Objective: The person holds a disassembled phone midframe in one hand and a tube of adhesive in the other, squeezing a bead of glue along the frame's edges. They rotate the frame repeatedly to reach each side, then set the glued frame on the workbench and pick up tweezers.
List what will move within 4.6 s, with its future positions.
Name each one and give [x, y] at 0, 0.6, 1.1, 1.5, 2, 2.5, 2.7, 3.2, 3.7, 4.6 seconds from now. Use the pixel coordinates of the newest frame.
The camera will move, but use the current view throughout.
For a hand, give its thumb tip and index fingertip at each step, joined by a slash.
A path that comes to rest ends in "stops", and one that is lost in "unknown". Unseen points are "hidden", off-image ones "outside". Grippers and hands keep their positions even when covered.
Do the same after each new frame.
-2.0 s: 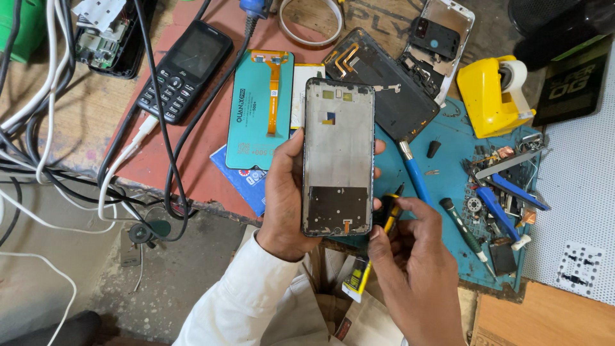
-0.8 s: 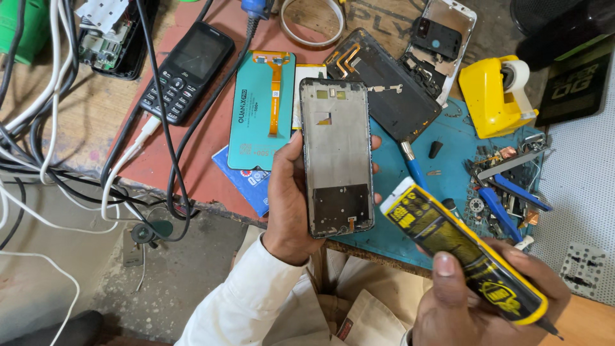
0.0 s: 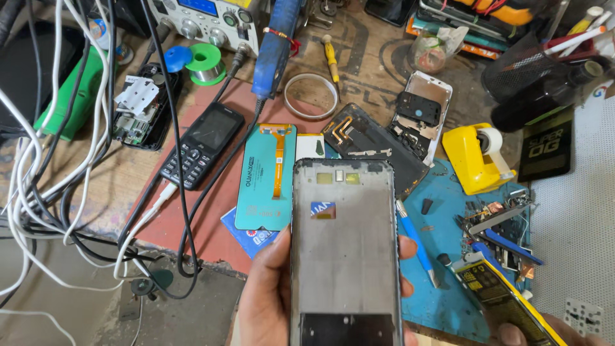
grey phone midframe: [346, 264] [336, 225] [339, 220] [342, 221] [342, 221] [343, 222] [344, 222] [343, 222] [343, 221] [330, 222]
black and yellow glue tube: [504, 303] [530, 309] [486, 311] [468, 320] [465, 321] [466, 319] [465, 316] [465, 318] [467, 318] [455, 301]
left hand: [282, 224]/[371, 198] [292, 200]/[347, 179] [299, 197]/[351, 182] [305, 198]/[355, 183] [305, 198]/[355, 183] [306, 197]/[358, 183] [307, 197]/[359, 185] [305, 198]/[357, 184] [306, 198]/[358, 184] [288, 197]/[348, 177]
right hand: [537, 284]/[547, 271] [541, 338]/[546, 315] [498, 317]/[472, 277] [449, 307]/[450, 285] [443, 305]/[446, 283] [443, 301]/[448, 279] [442, 298]/[447, 276] [442, 300]/[451, 277] [444, 301]/[452, 281] [453, 295]/[435, 269]

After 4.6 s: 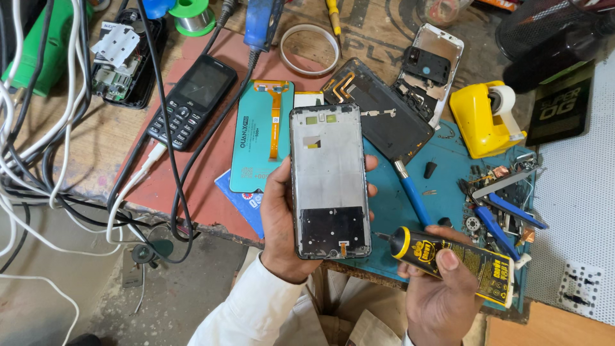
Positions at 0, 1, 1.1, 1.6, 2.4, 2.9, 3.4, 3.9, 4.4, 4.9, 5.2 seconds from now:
grey phone midframe: [330, 182] [329, 182] [330, 182] [329, 182] [347, 178] [351, 178] stops
black and yellow glue tube: [454, 262] [452, 263] [454, 264] [453, 262] [493, 259] [508, 260] [505, 278] [491, 279] [495, 283] [492, 277] [489, 274]
left hand: [286, 155]/[349, 135] [285, 155]/[347, 135] [284, 154]/[348, 134] [284, 155]/[348, 135] [307, 152]/[365, 143] [311, 153]/[367, 143] [314, 152]/[357, 140] stops
right hand: [452, 256]/[435, 231] [448, 257]/[433, 234] [450, 258]/[433, 234] [450, 256]/[433, 233] [475, 256]/[475, 225] [515, 261]/[510, 231] [472, 257]/[514, 244] [450, 256]/[474, 247] [453, 259]/[480, 245] [450, 254]/[470, 244] [449, 250]/[469, 240]

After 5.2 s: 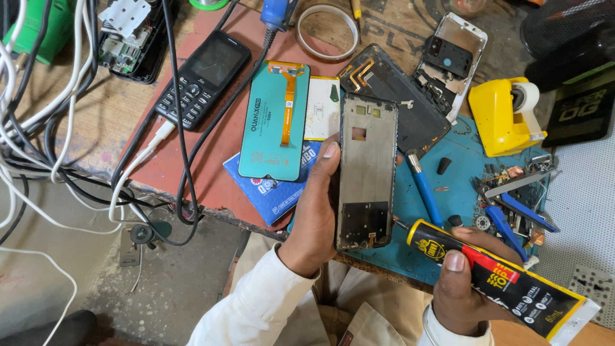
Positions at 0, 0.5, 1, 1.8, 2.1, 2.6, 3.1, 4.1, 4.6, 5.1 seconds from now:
black and yellow glue tube: [498, 277] [499, 275] [499, 274] [501, 270] [498, 269] [500, 268] [499, 264] [503, 258] [504, 253] [512, 247]
left hand: [333, 143]/[373, 133] [333, 146]/[374, 133] [334, 146]/[377, 135] [335, 147]/[377, 135] [335, 148]/[376, 137] [336, 148]/[375, 136] [337, 150]/[373, 136] [343, 150]/[382, 138] [345, 149]/[384, 138] [334, 148]/[381, 141]
right hand: [458, 250]/[478, 242] [460, 247]/[479, 240] [460, 246]/[481, 237] [463, 241]/[487, 237] [460, 239]/[488, 235] [463, 240]/[488, 234] [461, 239]/[480, 227] [466, 232]/[488, 220] [466, 230]/[488, 218] [478, 225]/[512, 212]

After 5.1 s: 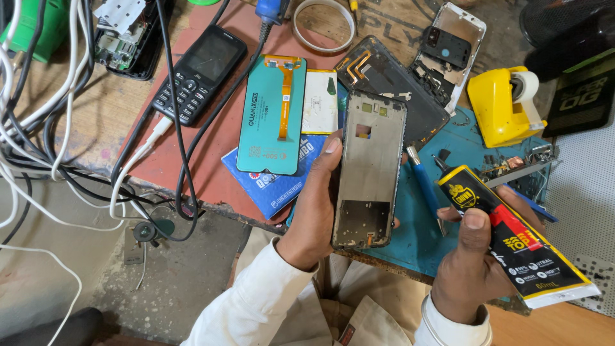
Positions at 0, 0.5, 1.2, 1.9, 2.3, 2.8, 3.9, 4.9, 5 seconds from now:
grey phone midframe: [370, 170] [364, 169] [362, 167] [362, 167] [364, 167] [364, 167] [355, 158] stops
black and yellow glue tube: [510, 235] [457, 265] [437, 255] [435, 256] [435, 256] [435, 257] [452, 260] [503, 282] [501, 287]
left hand: [331, 140]/[379, 133] [324, 140]/[375, 130] [322, 136]/[378, 130] [322, 137]/[382, 131] [324, 137]/[383, 130] [324, 138]/[383, 132] [313, 138]/[374, 133] stops
right hand: [476, 214]/[510, 201] [464, 245]/[490, 230] [372, 247]/[448, 238] [378, 244]/[445, 240] [375, 245]/[445, 240] [376, 246]/[446, 239] [395, 253]/[467, 243] [493, 301]/[517, 268] [490, 282]/[514, 256]

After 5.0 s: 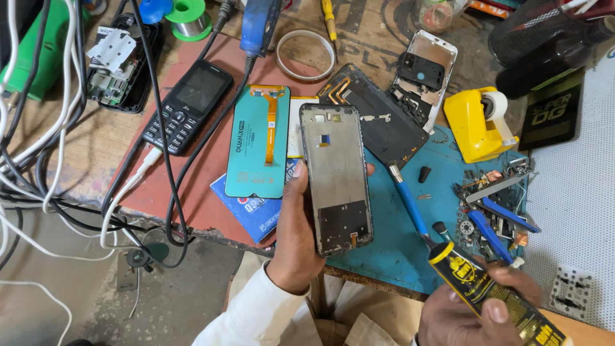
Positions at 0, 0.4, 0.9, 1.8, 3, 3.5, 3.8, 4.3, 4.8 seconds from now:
grey phone midframe: [336, 179] [349, 182] [338, 176] [358, 187] [355, 188] [342, 182] [342, 181] [345, 182] [337, 184]
black and yellow glue tube: [490, 298] [461, 279] [476, 258] [447, 289] [459, 290] [455, 250] [454, 250] [441, 248] [478, 264]
left hand: [296, 162]/[351, 152] [321, 172]/[340, 146] [297, 162]/[353, 151] [346, 187]/[352, 153] [339, 186]/[350, 154] [306, 167]/[339, 147] [308, 168]/[339, 146] [311, 167]/[341, 146] [304, 169]/[338, 151]
right hand: [479, 294]/[500, 266] [442, 258]/[460, 244] [468, 250]/[470, 223] [421, 267]/[438, 255] [442, 271]/[451, 258] [454, 251]/[465, 209] [455, 255]/[466, 212] [438, 250]/[456, 208] [471, 278]/[494, 234]

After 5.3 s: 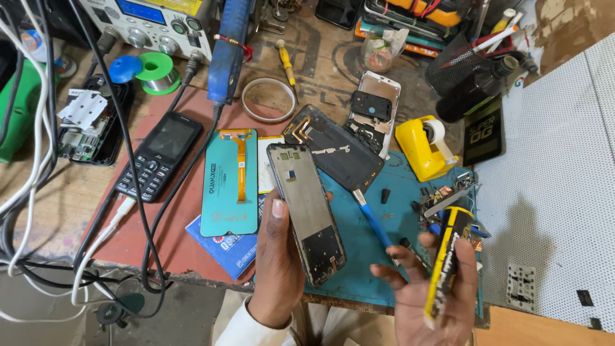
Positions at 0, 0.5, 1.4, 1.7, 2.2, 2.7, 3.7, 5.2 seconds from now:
grey phone midframe: [307, 212] [305, 216] [308, 215] [309, 215] [311, 215] [311, 214] [308, 216] [321, 220]
black and yellow glue tube: [445, 261] [468, 270] [512, 181] [495, 162] stops
metal tweezers: [447, 202] [447, 202] [447, 202] [447, 202] [447, 202] [447, 202] [447, 210] [413, 269]
left hand: [274, 203]/[299, 179] [272, 205]/[300, 180] [274, 205]/[301, 180] [277, 204]/[306, 180] [279, 206]/[307, 185] [278, 203]/[308, 182] [276, 204]/[304, 181] [305, 213]/[310, 188]
right hand: [444, 330]/[461, 251] [436, 265]/[474, 280] [502, 175]/[514, 172] [491, 162]/[495, 158] [430, 264]/[467, 235] [413, 239]/[427, 213] [457, 218]/[450, 199] [392, 270]/[424, 252]

